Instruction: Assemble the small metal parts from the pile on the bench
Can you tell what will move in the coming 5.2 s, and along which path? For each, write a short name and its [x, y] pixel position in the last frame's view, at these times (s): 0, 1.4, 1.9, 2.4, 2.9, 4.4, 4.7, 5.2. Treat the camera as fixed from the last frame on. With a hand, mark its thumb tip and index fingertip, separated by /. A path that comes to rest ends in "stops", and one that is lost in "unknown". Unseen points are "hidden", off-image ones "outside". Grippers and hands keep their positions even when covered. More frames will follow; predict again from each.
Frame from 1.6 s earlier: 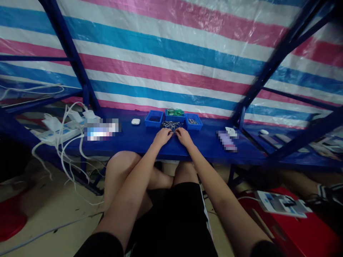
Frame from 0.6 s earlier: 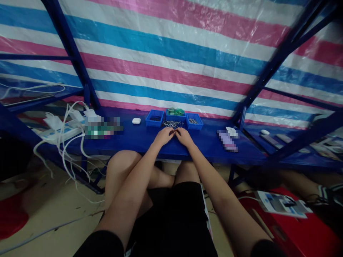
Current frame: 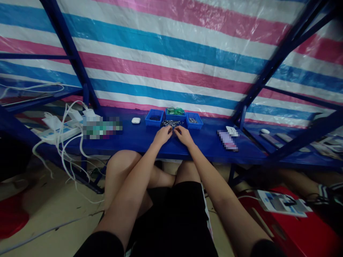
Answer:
right hand: [175, 130]/[173, 130] [178, 131]/[176, 129] [177, 133]/[175, 133] [178, 130]/[180, 122] [179, 131]/[176, 131] [176, 132]/[174, 132] stops

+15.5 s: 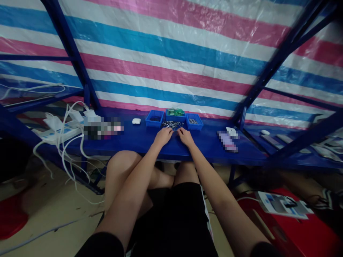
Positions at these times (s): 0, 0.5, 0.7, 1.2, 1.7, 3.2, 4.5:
right hand: [178, 130]/[177, 133] [177, 131]/[176, 133] [177, 131]/[175, 133] [176, 133]/[174, 134] [176, 132]/[174, 132] [180, 129]/[185, 121] [177, 133]/[176, 132]

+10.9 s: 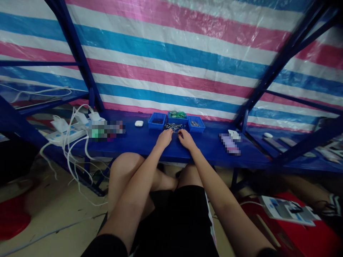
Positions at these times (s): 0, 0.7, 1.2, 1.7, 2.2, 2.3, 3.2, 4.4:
right hand: [179, 135]/[177, 133] [180, 134]/[177, 134] [183, 132]/[184, 125] [174, 137]/[170, 132] [180, 134]/[176, 133] [182, 134]/[178, 133] [177, 135]/[174, 130] [177, 132]/[175, 135]

